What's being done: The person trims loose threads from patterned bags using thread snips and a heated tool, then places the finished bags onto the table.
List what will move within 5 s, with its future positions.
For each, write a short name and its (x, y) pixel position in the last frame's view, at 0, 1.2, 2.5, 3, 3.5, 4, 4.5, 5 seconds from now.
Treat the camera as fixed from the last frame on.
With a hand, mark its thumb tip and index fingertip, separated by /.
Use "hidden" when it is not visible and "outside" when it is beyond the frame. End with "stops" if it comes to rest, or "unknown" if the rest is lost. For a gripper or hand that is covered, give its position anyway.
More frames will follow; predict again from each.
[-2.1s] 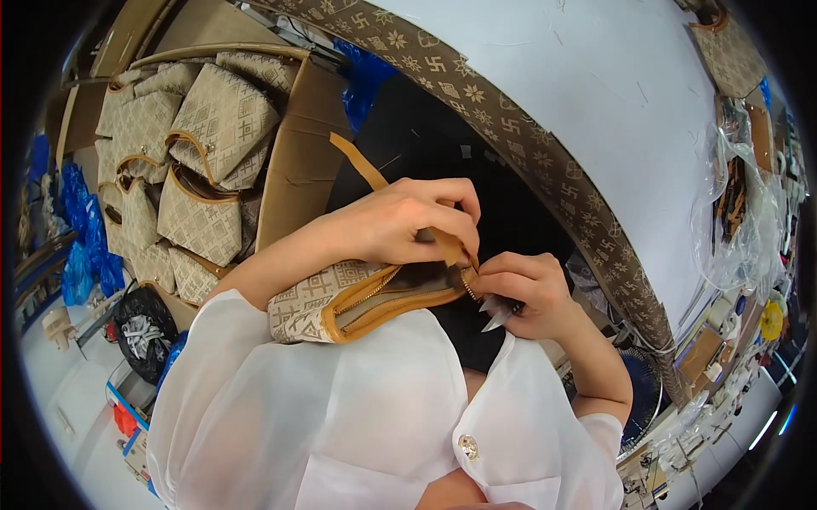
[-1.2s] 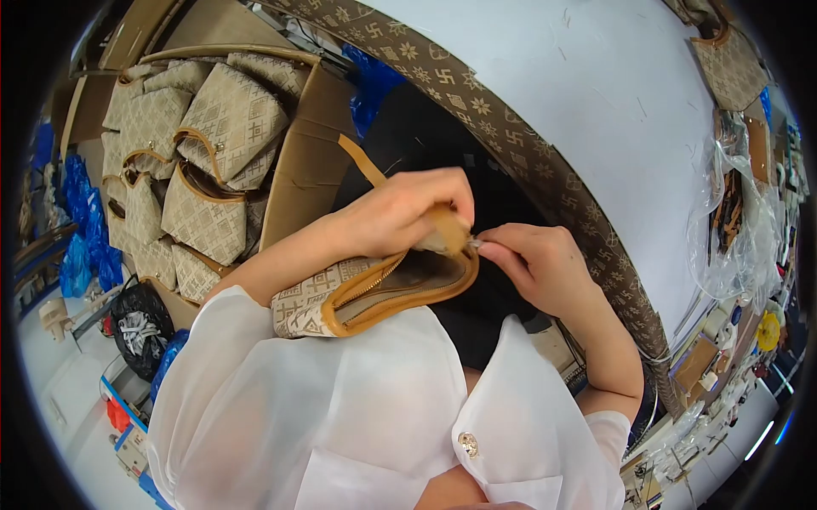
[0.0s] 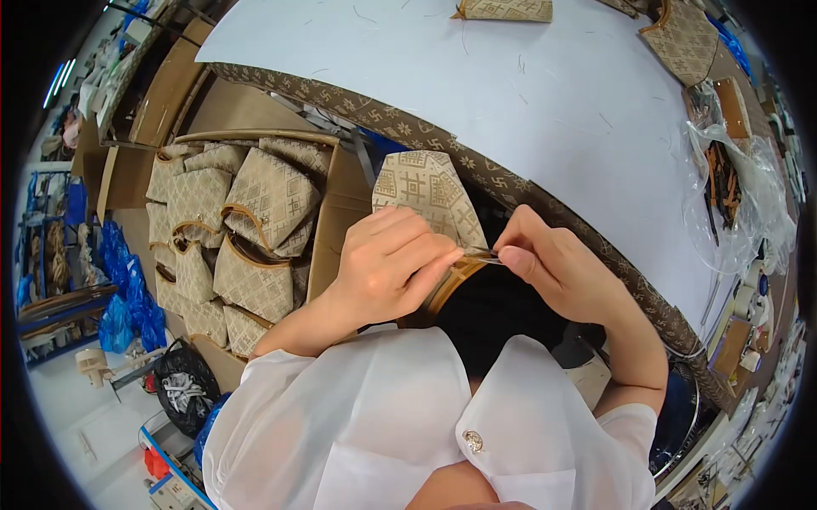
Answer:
beige patterned bag with tan trim: (424, 210) (394, 223) (453, 271) (490, 266) (383, 204) (97, 310) (159, 291) hidden
metal thread snips: (485, 256) (470, 172) (523, 254) (569, 245) (593, 209) (484, 200) (466, 207) (492, 229)
left hand: (449, 250)/(443, 247) (246, 183)/(260, 192) (374, 233)/(367, 240) (268, 204)/(235, 168) (305, 228)/(324, 214) (114, 299)/(115, 306) (178, 298)/(178, 306) (194, 61)/(186, 44)
right hand: (505, 250)/(510, 246) (455, 179)/(459, 169) (510, 257)/(510, 250) (553, 259)/(551, 255) (560, 201)/(546, 191) (453, 207)/(444, 206) (445, 219)/(442, 221) (472, 239)/(465, 241)

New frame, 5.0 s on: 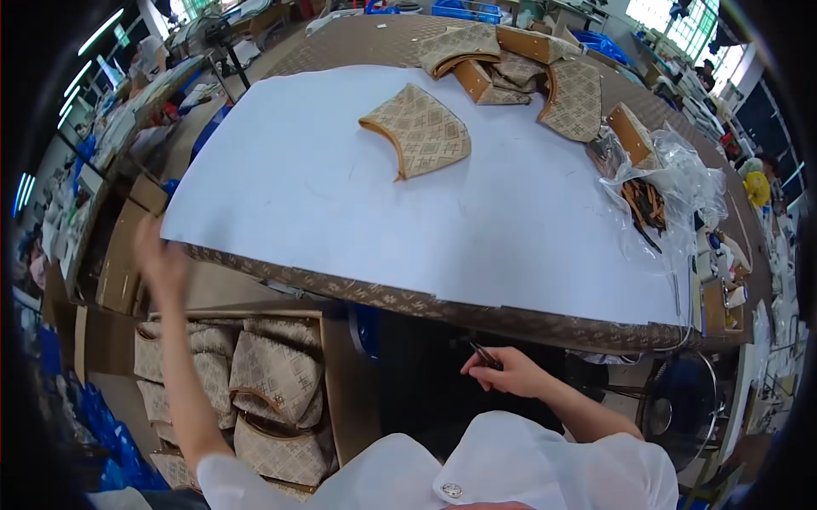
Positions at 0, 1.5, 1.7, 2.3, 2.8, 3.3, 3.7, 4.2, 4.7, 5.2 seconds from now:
beige patterned bag with tan trim: (419, 131) (439, 413) (444, 401) (455, 411) (460, 405) (465, 404) (465, 407) (459, 393) (437, 409) (450, 453)
metal thread snips: (485, 356) (525, 413) (498, 418) (469, 387) (474, 383) (478, 380) (478, 389) (489, 376) (503, 364) (531, 422)
left hand: (174, 247)/(164, 229) (446, 459)/(422, 387) (449, 440)/(425, 381) (450, 399)/(443, 389) (454, 396)/(450, 386) (457, 395)/(452, 387) (463, 400)/(455, 391) (444, 391)/(442, 379) (421, 369)/(454, 349) (480, 399)/(484, 389)
right hand: (473, 370)/(467, 373) (532, 411)/(511, 381) (480, 423)/(459, 395) (478, 391)/(459, 365) (480, 387)/(466, 364) (484, 386)/(469, 365) (492, 391)/(473, 371) (474, 391)/(479, 368) (481, 374)/(487, 361) (513, 418)/(499, 407)

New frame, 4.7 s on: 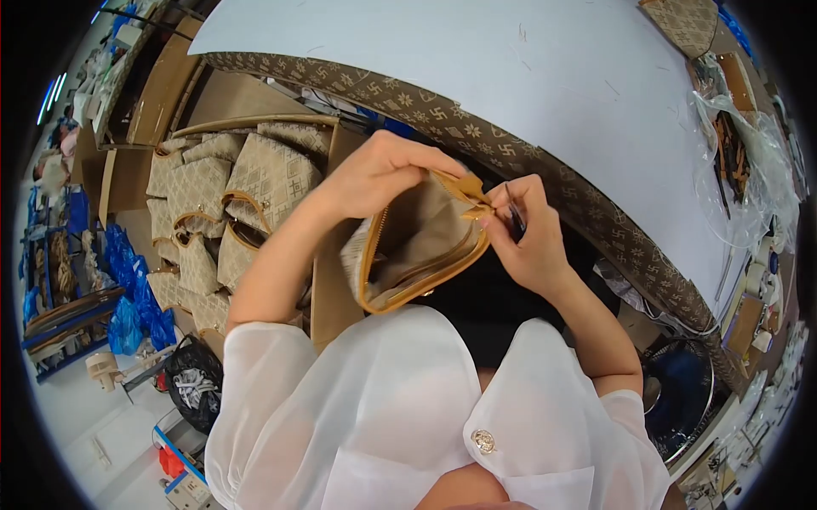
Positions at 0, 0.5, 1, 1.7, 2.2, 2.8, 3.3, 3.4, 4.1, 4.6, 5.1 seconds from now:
beige patterned bag with tan trim: (415, 242) (411, 305) (429, 307) (425, 300) (421, 314) (423, 309) (423, 309) (423, 312) (426, 312) (428, 314) (451, 183)
metal thread snips: (514, 214) (521, 311) (515, 260) (522, 271) (522, 289) (512, 298) (505, 260) (504, 262) (502, 263) (500, 266) (517, 234)
left hand: (410, 181)/(458, 169) (472, 251)/(482, 240) (493, 253)/(485, 244) (485, 231)/(493, 223) (473, 262)/(478, 253) (472, 261)/(474, 249) (474, 263)/(474, 252) (474, 263)/(474, 252) (476, 260)/(471, 254) (476, 261)/(472, 255) (460, 216)/(449, 200)
right hand: (483, 217)/(496, 200) (502, 295)/(491, 272) (519, 264)/(506, 252) (501, 291)/(503, 274) (500, 295)/(504, 274) (519, 314)/(507, 276) (519, 274)/(516, 242) (517, 275)/(516, 243) (522, 275)/(522, 247) (522, 278)/(521, 250) (490, 230)/(491, 197)

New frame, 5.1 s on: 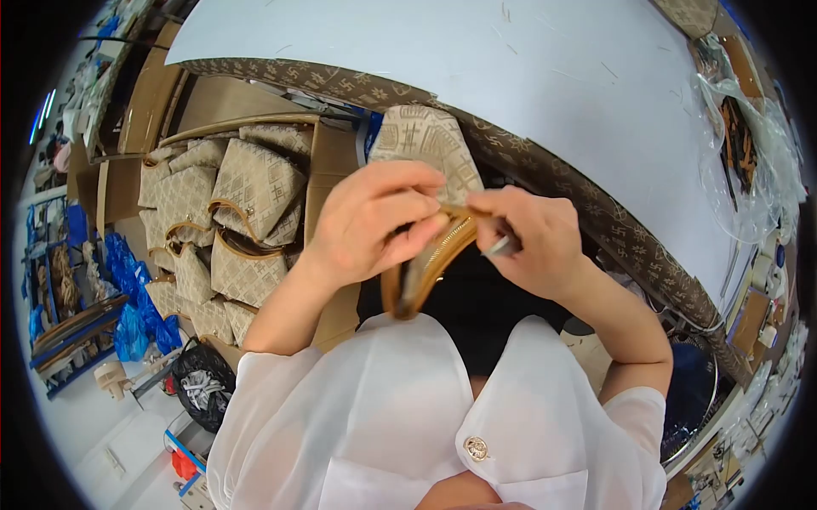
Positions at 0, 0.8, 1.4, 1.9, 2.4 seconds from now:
beige patterned bag with tan trim: (425, 191) (411, 208) (387, 212) (243, 217) (208, 257)
metal thread snips: (502, 242) (482, 263) (466, 177) (338, 147) (434, 216)
left hand: (435, 229)/(420, 212) (448, 254)/(433, 242) (322, 185)/(326, 130) (224, 267)/(225, 247) (181, 237)/(181, 233)
right hand: (473, 238)/(471, 204) (485, 271)/(503, 247) (443, 189)/(414, 158) (308, 156)/(304, 145) (422, 218)/(418, 222)

